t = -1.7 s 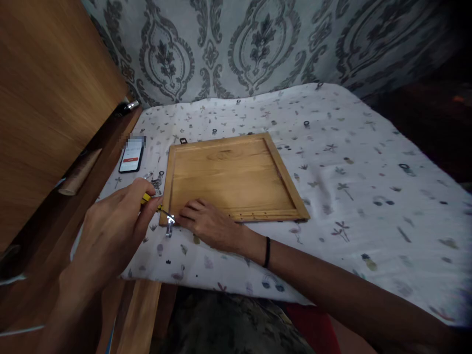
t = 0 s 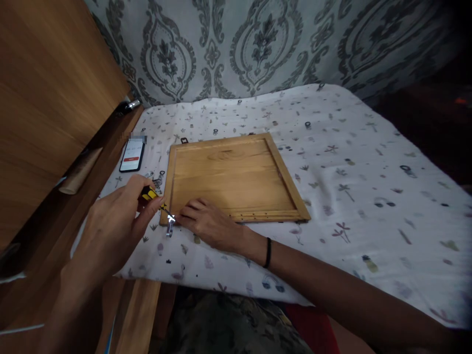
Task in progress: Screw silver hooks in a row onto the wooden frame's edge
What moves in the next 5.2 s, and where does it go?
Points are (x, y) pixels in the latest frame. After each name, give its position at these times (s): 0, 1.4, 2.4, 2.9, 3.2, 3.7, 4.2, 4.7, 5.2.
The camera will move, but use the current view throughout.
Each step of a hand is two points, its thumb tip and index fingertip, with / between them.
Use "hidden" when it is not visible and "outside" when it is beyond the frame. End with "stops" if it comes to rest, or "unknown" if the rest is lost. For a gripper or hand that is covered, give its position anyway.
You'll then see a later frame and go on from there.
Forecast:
yellow and black screwdriver: (152, 197) (146, 200) (147, 211) (150, 207) (156, 211) (148, 207) (149, 209) (151, 208) (160, 211)
left hand: (159, 196)/(152, 194) (143, 195)/(145, 196) (147, 205)/(145, 210) (156, 199)/(150, 193) (156, 198)/(146, 207) (150, 197)/(140, 199) (155, 206)/(149, 205) (157, 204)/(151, 202) unknown

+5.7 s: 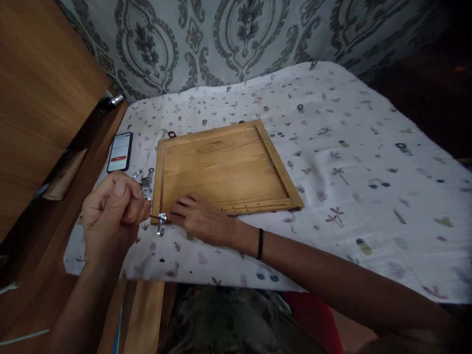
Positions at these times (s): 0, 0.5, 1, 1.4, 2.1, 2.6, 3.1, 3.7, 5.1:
left hand: (135, 174)/(136, 197) (119, 166)/(133, 191) (112, 165)/(126, 184) (116, 166)/(136, 191) (129, 178)/(138, 196) (120, 167)/(128, 190) (121, 174)/(129, 195) (121, 169)/(128, 190) (130, 169)/(136, 187)

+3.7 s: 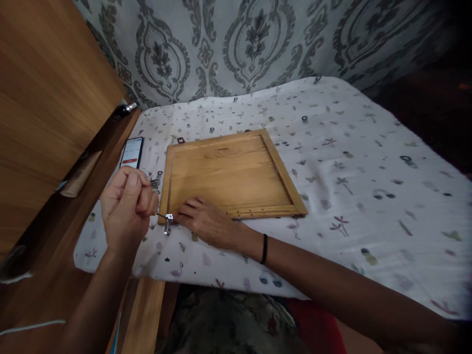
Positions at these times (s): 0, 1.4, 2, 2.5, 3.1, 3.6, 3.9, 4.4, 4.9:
yellow and black screwdriver: (158, 213) (161, 208) (150, 204) (163, 210) (164, 211) (158, 206) (153, 204) (158, 204) (149, 212)
left hand: (143, 169)/(146, 188) (150, 169)/(153, 185) (143, 164)/(147, 173) (158, 169)/(164, 181) (162, 168)/(165, 179) (146, 158)/(154, 175) (146, 159)/(153, 175) (145, 155)/(152, 173) (129, 165)/(139, 181)

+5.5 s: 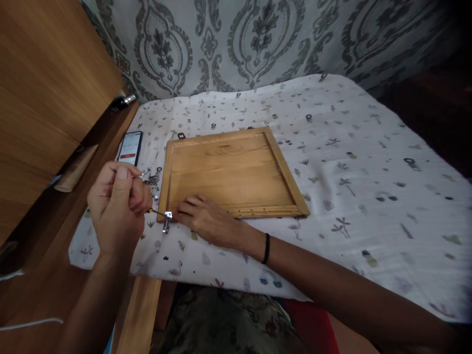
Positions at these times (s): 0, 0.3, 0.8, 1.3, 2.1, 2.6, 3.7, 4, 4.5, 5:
yellow and black screwdriver: (151, 209) (157, 210) (156, 209) (160, 210) (157, 208) (160, 213) (158, 213) (158, 213) (160, 210) (149, 205)
left hand: (130, 160)/(139, 179) (143, 162)/(150, 178) (145, 165)/(152, 175) (147, 159)/(155, 176) (141, 158)/(151, 177) (154, 166)/(159, 180) (149, 170)/(152, 185) (148, 171)/(151, 184) (148, 174)/(152, 184) (144, 170)/(147, 177)

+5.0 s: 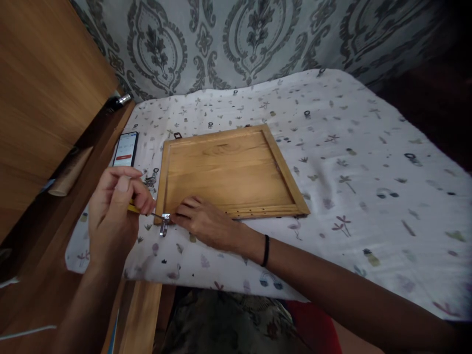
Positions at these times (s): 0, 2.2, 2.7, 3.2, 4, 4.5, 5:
yellow and black screwdriver: (142, 210) hidden (107, 271) (108, 269) (134, 224) (146, 223) (146, 223)
right hand: (178, 225)/(173, 221) (179, 215)/(182, 221) (181, 223)/(170, 221) stops

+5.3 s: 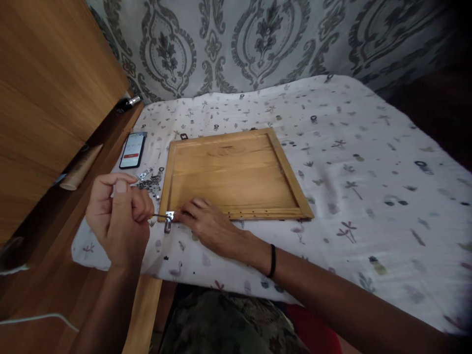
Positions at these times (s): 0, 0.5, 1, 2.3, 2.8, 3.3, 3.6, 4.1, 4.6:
yellow and black screwdriver: (154, 214) (156, 211) (162, 211) (138, 198) (146, 206) (150, 205) (149, 202) (148, 197) (155, 194)
left hand: (127, 175)/(136, 187) (148, 174)/(145, 169) (150, 164)/(153, 178) (121, 140)/(114, 146) (128, 159)/(128, 165) (139, 164)/(137, 168) (146, 187)/(164, 191) (144, 198)/(164, 203) (161, 195)/(175, 178)

